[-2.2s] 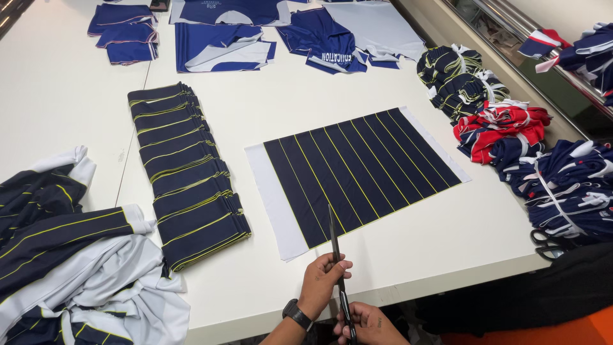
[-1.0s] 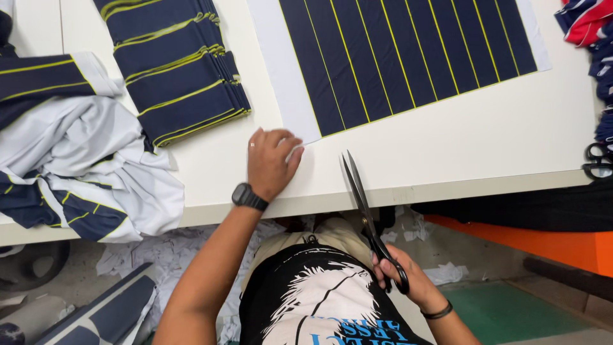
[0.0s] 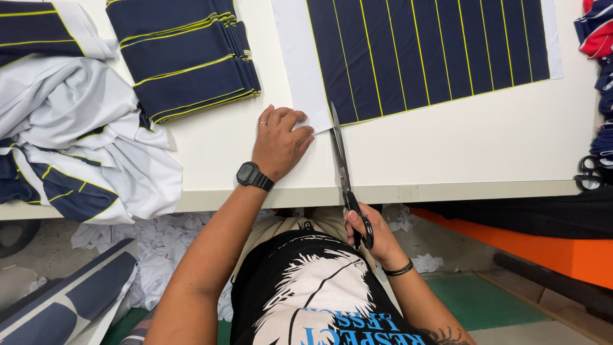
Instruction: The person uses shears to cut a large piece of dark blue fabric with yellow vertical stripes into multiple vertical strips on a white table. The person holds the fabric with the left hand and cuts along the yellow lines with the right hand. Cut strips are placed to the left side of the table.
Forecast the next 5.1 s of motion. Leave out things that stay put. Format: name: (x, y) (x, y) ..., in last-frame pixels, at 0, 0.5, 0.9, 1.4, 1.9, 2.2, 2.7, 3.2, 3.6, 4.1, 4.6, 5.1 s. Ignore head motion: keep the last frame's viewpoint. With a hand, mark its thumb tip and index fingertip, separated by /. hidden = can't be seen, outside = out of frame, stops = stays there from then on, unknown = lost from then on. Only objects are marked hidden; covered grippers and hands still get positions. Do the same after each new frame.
large black-handled shears: (346, 184) (346, 184) (347, 183) (343, 169) (344, 168) (343, 157) (343, 153) (341, 150) (339, 135) (339, 131) (336, 112) (335, 110)
white fabric edge strip: (299, 48) (297, 48) (293, 50) (286, 50) (285, 47) (283, 43) (285, 44) (284, 42) (287, 35) (288, 35) (284, 27) (282, 27)
left hand: (311, 139)/(310, 134) (312, 140)/(310, 134) (311, 139)/(309, 136) (311, 140)/(310, 138) (311, 140)/(310, 138) (311, 142)/(310, 140) (311, 142)/(311, 140) (310, 110)/(305, 98) (313, 106)/(307, 94) stops
right hand: (349, 210)/(346, 222) (348, 209)/(350, 224) (352, 208)/(350, 225) (348, 192)/(348, 212) (346, 192)/(352, 212) (349, 177)/(347, 198) (347, 173)/(348, 194) (348, 169)/(346, 190) (343, 155)/(342, 176) (338, 154)/(345, 174) (341, 131)/(340, 156) (341, 128)/(339, 153)

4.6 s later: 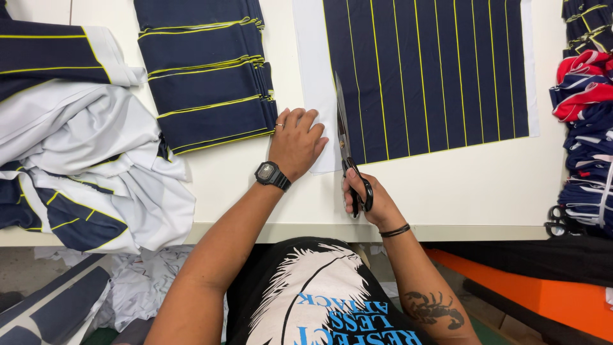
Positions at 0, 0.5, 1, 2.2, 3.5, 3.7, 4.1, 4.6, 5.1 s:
large black-handled shears: (346, 149) (345, 147) (343, 133) (341, 113) (338, 96) (336, 84) (335, 78) (332, 75) (335, 61)
white fabric edge strip: (316, 79) (316, 79) (316, 77) (319, 78) (318, 83) (319, 83) (319, 83) (313, 91) (316, 84)
left hand: (325, 140)/(320, 129) (325, 140)/(320, 130) (324, 141)/(319, 131) (314, 92)/(310, 74) (313, 96)/(310, 75) (313, 96)/(309, 76) (313, 96)/(310, 75) (311, 49)/(303, 18) (311, 52)/(302, 22)
right hand: (351, 169)/(346, 190) (350, 165)/(346, 188) (349, 150)/(345, 172) (345, 128)/(343, 154) (336, 109)/(339, 135) (341, 94)/(338, 127) (337, 89)/(338, 119) (336, 87)/(332, 119) (337, 70)/(334, 103)

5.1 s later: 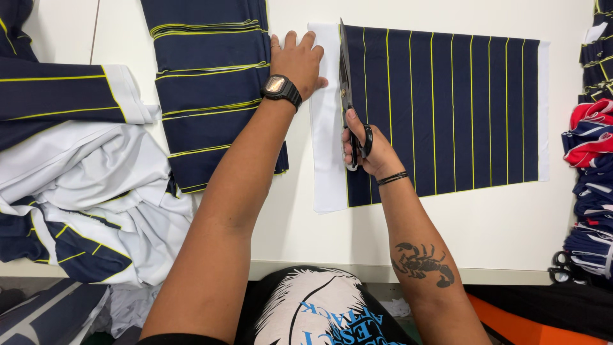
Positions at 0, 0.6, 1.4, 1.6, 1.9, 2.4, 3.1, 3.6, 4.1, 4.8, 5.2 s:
large black-handled shears: (348, 99) (347, 94) (398, 159) (426, 174) (425, 174) (407, 209) (413, 296) (410, 298) (406, 291) stops
white fabric edge strip: (328, 115) (329, 119) (315, 150) (303, 180) (283, 209) hidden hidden hidden hidden hidden hidden
left hand: (324, 84)/(317, 54) (326, 86)/(318, 56) (313, 187)/(288, 137) (286, 197)/(284, 193) (285, 216)/(281, 211) (315, 264)/(305, 259) (354, 218)/(351, 210) (372, 237)/(370, 226) (375, 237)/(373, 227) (376, 237)/(374, 227) (376, 238)/(377, 217)
right hand: (350, 109)/(345, 138) (351, 103)/(347, 134) (375, 208)/(380, 209) (391, 214)/(402, 213) (391, 217)/(394, 215) (378, 253)/(383, 249) (429, 342)/(413, 333) (420, 338)/(406, 335) (418, 331)/(402, 332) (419, 328)/(404, 331) (414, 328)/(407, 336)

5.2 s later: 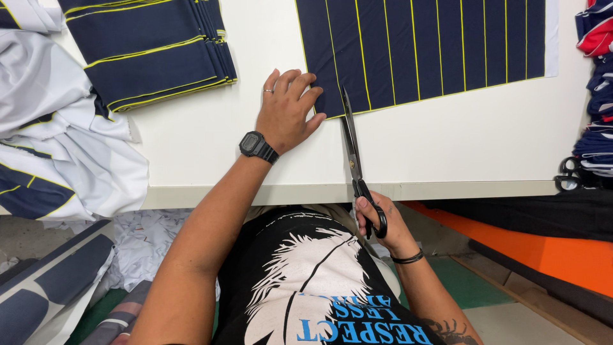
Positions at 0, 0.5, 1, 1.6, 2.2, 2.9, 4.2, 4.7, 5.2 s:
large black-handled shears: (355, 168) (355, 169) (354, 154) (353, 153) (353, 145) (350, 134) (350, 132) (347, 114) (346, 113)
right hand: (359, 197)/(358, 211) (357, 198)/(360, 214) (362, 179)/(356, 197) (361, 179)/(356, 195) (361, 172)/(356, 191) (357, 158)/(352, 178) (358, 154)/(351, 175) (353, 137)/(348, 160) (351, 136)/(348, 157)

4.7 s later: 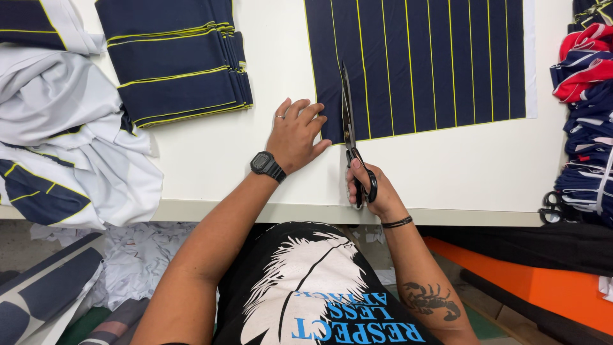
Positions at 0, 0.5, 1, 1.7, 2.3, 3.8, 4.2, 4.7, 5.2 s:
large black-handled shears: (350, 138) (348, 137) (345, 124) (346, 122) (344, 103) (342, 86) (337, 82) (337, 74) (338, 71)
left hand: (326, 144)/(322, 121) (328, 141)/(323, 120) (322, 101)/(315, 77) (323, 101)/(316, 76) (323, 100)/(316, 75) (323, 101)/(316, 76) (320, 49)/(313, 30) (312, 43)/(307, 21) (313, 43)/(308, 20)
right hand: (355, 159)/(349, 180) (353, 158)/(349, 177) (352, 145)/(347, 166) (350, 141)/(348, 162) (351, 121)/(346, 147) (345, 103)/(345, 128) (343, 96)/(340, 124) (345, 88)/(340, 117) (345, 86)/(341, 115)

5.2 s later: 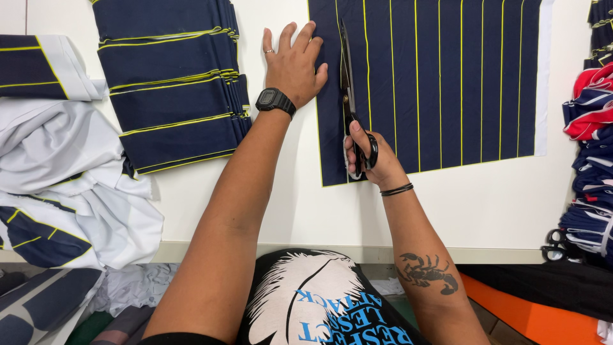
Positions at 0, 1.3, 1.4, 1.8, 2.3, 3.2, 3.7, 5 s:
large black-handled shears: (348, 103) (343, 83) (344, 82) (346, 83) (349, 77) (346, 69) (379, 247) (377, 241)
left hand: (322, 67)/(318, 43) (323, 62)/(318, 35) (324, 47)/(318, 21) (323, 43)/(319, 11) (325, 42)/(320, 9) (325, 42)/(320, 8) (333, 72)/(329, 46) (345, 191)/(345, 181)
right hand: (354, 120)/(348, 146) (345, 98)/(344, 125) (349, 99)/(342, 127) (352, 99)/(345, 128) (354, 91)/(347, 121) (343, 85)/(346, 113) (379, 277)/(374, 277) (384, 272)/(375, 278)

